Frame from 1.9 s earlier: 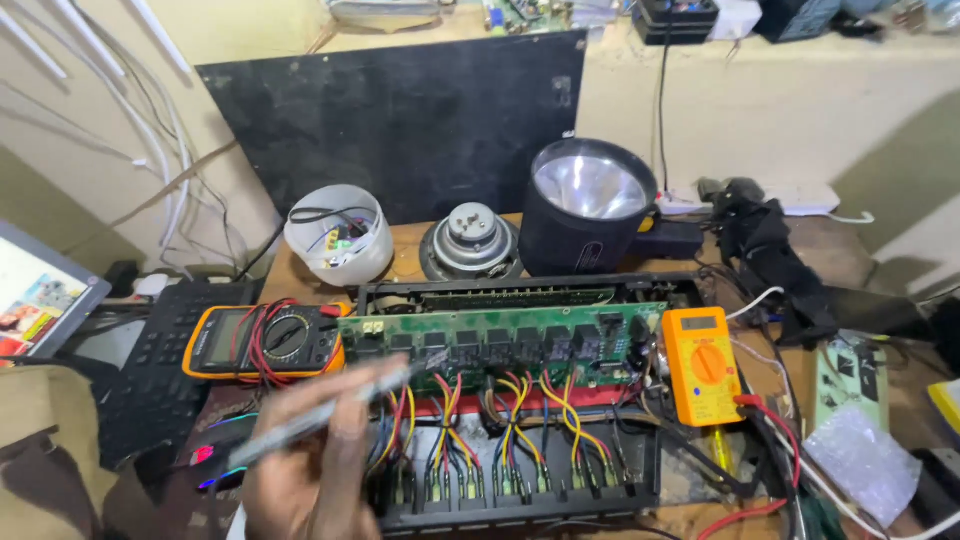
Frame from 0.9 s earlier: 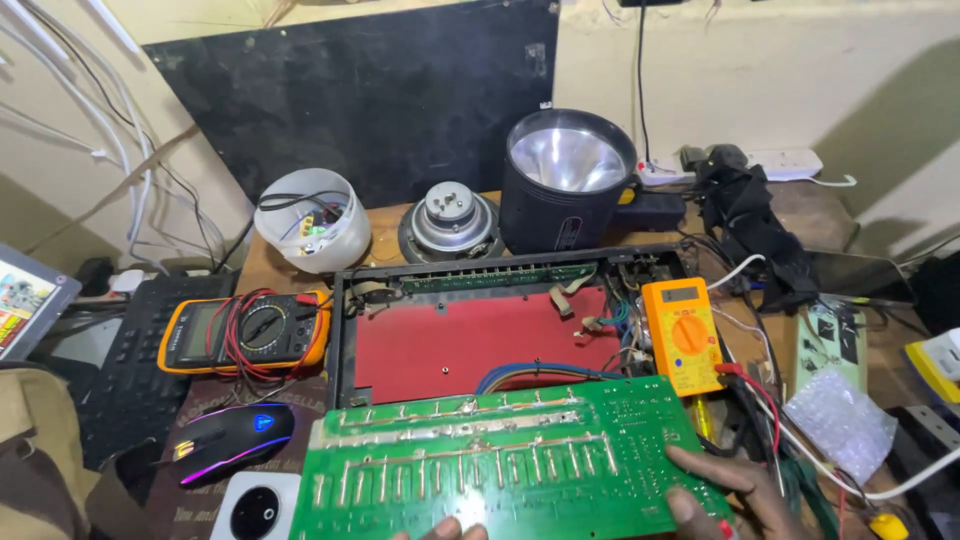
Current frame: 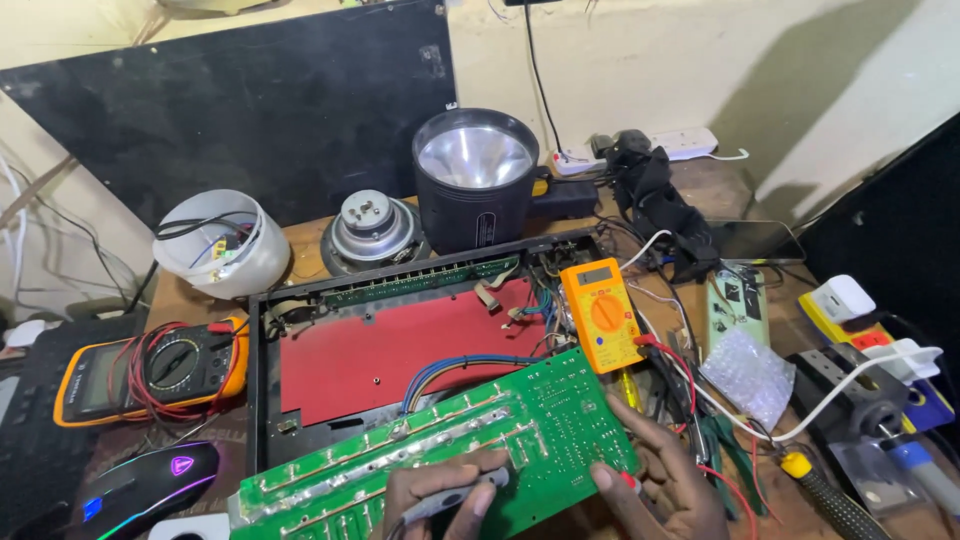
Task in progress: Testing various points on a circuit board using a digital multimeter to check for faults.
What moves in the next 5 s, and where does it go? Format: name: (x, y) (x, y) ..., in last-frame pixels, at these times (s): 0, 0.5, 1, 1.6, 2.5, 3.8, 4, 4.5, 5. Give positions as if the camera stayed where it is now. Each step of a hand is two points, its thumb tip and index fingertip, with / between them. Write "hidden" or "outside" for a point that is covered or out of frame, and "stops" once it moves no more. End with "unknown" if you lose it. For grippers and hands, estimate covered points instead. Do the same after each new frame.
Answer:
green relay circuit board: (438, 462) (435, 456) (420, 361) (395, 340) (396, 331) (383, 333) stops
grey test probe with black lead: (454, 496) (425, 476) (393, 281) (397, 232) (365, 212) (158, 414) (166, 415) (297, 370) (388, 348)
grey test probe with red lead: (630, 483) (654, 503) hidden hidden hidden (572, 362) (648, 335) (537, 326) (483, 270)
left hand: (486, 489)/(470, 474) (462, 466)/(445, 457) (413, 278)/(407, 287) (417, 227)/(410, 235) (383, 208)/(372, 212) (163, 403)/(184, 395) (178, 401)/(190, 393) (336, 353)/(342, 338) (418, 339)/(408, 324)
right hand: (593, 469)/(610, 402) (593, 502)/(617, 412) (584, 339)/(562, 324) (585, 345)/(563, 332) (580, 349)/(575, 342) (572, 417)/(563, 299) (630, 336)/(576, 300) (493, 320)/(499, 315) (447, 270)/(455, 283)

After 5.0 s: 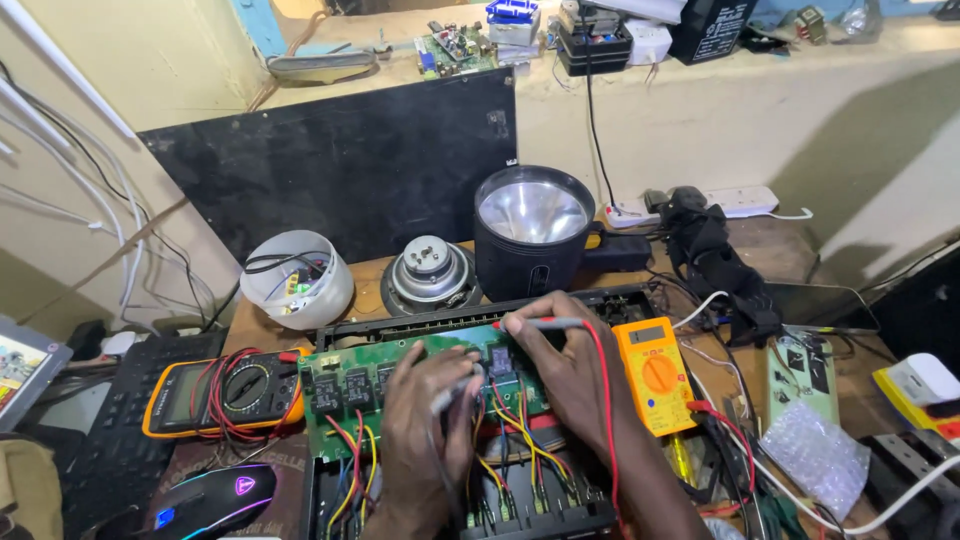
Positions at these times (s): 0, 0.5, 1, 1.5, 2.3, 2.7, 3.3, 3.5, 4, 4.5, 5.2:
grey test probe with black lead: (451, 393) (480, 412) (480, 404) (493, 407) (507, 409) (497, 400) (493, 395) (490, 393) (497, 399) (501, 396) (497, 390)
grey test probe with red lead: (543, 324) (544, 313) (535, 315) (528, 313) stops
left hand: (479, 386)/(471, 371) (498, 386)/(489, 378) (502, 382)/(493, 372) (509, 375)/(496, 373) (506, 381)/(500, 372) (506, 374)/(502, 374) (505, 368)/(500, 371) (504, 364)/(500, 370) stops

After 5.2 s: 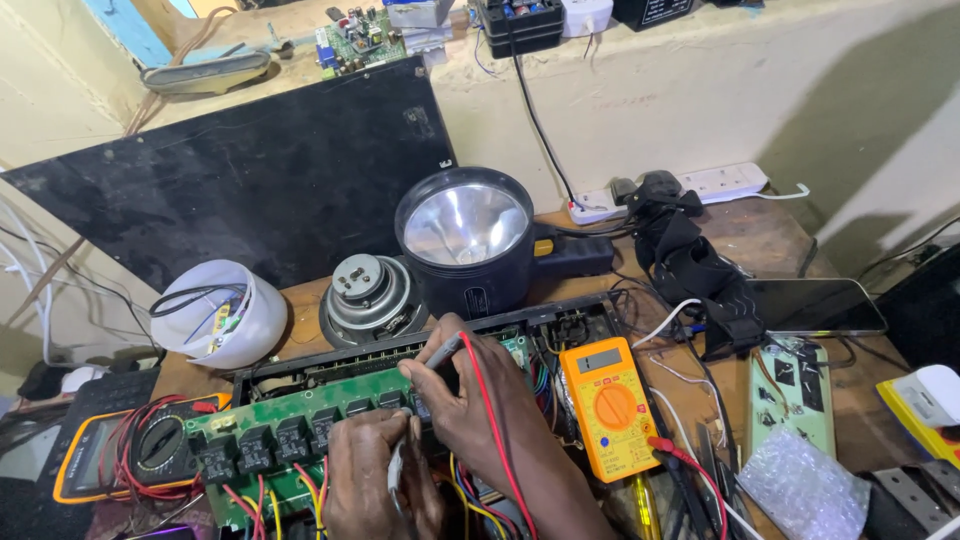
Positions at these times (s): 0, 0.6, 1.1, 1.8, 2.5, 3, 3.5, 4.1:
grey test probe with black lead: (398, 461) (396, 460) (391, 469) (391, 470) (399, 465) (413, 506) (441, 492) (470, 481)
grey test probe with red lead: (439, 355) (446, 351) (443, 354) (442, 357) (478, 354) (486, 357) (468, 369) (481, 359)
left hand: (412, 420)/(411, 431) (414, 422)/(411, 432) (407, 434)/(404, 439) (391, 453)/(398, 447) (387, 465)/(402, 445) (433, 469)/(420, 453) (449, 466)/(443, 429) (473, 436)/(464, 418)
right hand: (410, 363)/(432, 374) (408, 361)/(434, 377) (402, 365)/(426, 380) (402, 371)/(427, 385) (433, 360)/(439, 368) (451, 358)/(470, 377) (439, 369)/(460, 378) (449, 361)/(462, 372)

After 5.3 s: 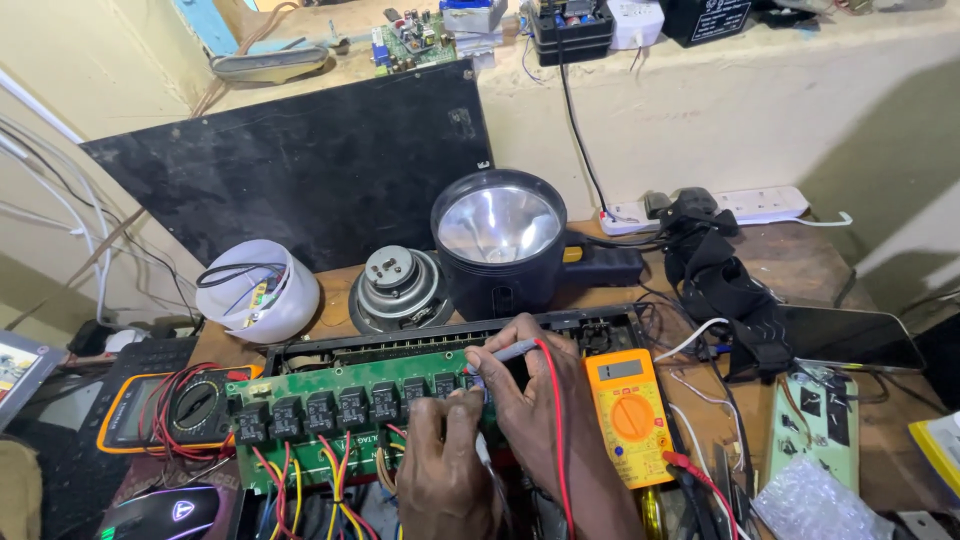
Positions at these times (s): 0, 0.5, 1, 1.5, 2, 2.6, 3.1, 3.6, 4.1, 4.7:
grey test probe with black lead: (482, 447) (493, 456) (493, 464) (489, 451) (490, 453) (468, 448) (465, 448) (452, 448) (480, 485) (549, 475)
grey test probe with red lead: (507, 353) (509, 351) (510, 353) (511, 343) (506, 342) (498, 347) (502, 345) (505, 341) (551, 335) (546, 344)
left hand: (478, 413)/(478, 396) (485, 434)/(481, 402) (472, 427)/(487, 410) (475, 460)/(493, 409) (471, 471)/(493, 405) (470, 437)/(478, 402) (462, 432)/(477, 407) (469, 422)/(477, 404) (493, 453)/(498, 413) (555, 445)/(544, 406)
right hand: (477, 351)/(489, 367) (479, 350)/(487, 364) (474, 350)/(485, 368) (474, 345)/(491, 364) (474, 339)/(489, 357) (462, 346)/(480, 360) (467, 345)/(479, 362) (469, 341)/(487, 360) (516, 325)/(526, 349) (512, 340)/(522, 361)

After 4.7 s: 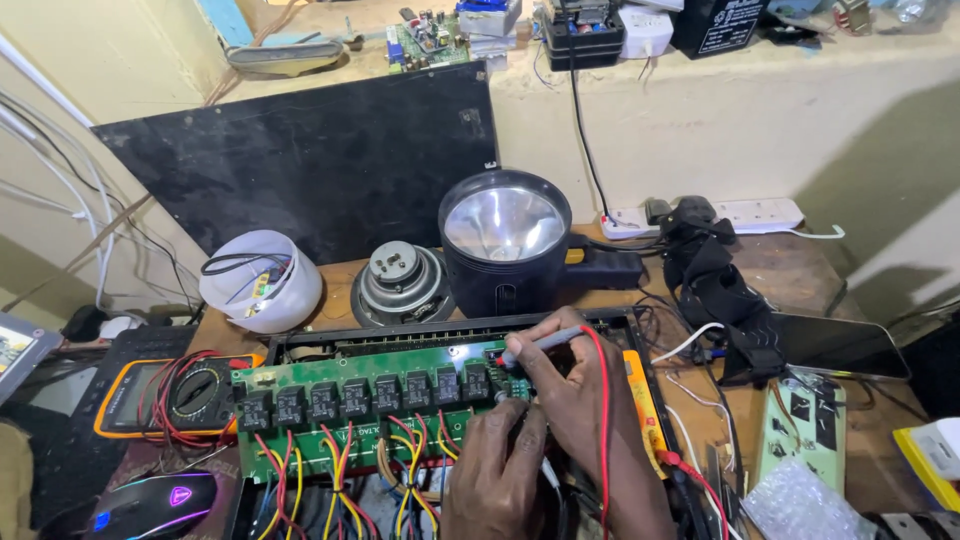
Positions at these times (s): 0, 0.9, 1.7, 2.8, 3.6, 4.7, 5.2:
grey test probe with black lead: (546, 468) (532, 467) (546, 472) (535, 459) (526, 435) (522, 470) (247, 539)
grey test probe with red lead: (546, 342) (546, 343) (548, 362) (561, 349) (560, 352) (557, 365) (563, 368)
left hand: (553, 440)/(543, 401) (521, 448)/(536, 408) (520, 457)/(536, 426) (520, 420)/(526, 411) (515, 410)/(520, 400) (514, 450)/(512, 436) outside/(257, 476)
right hand: (513, 336)/(522, 357) (512, 338)/(522, 358) (505, 357)/(518, 372) (518, 355)/(538, 358) (516, 357)/(530, 364) (516, 341)/(524, 365) (515, 334)/(518, 344)

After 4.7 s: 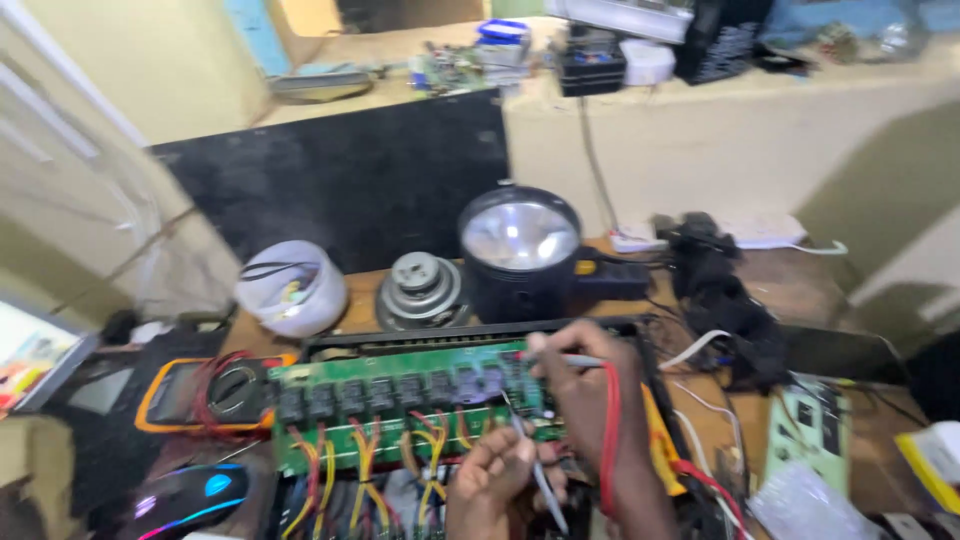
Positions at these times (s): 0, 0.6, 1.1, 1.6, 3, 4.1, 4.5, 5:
grey test probe with black lead: (535, 465) (278, 522) (79, 512) (325, 370) (434, 477) (464, 475) stops
grey test probe with red lead: (570, 361) (578, 359) hidden hidden (565, 487) (559, 491) stops
small yellow digital multimeter: (660, 442) (660, 442) (679, 415) (612, 428) (640, 448) stops
left hand: (528, 445)/(525, 434) (258, 531)/(286, 464) (98, 459)/(168, 431) (338, 354)/(353, 353) (456, 482)/(473, 434) (485, 477)/(489, 442) stops
right hand: (532, 339)/(539, 362) (533, 329)/(535, 338) (681, 393)/(669, 403) (591, 470)/(627, 390) (543, 475)/(548, 453) (539, 477)/(542, 468) stops

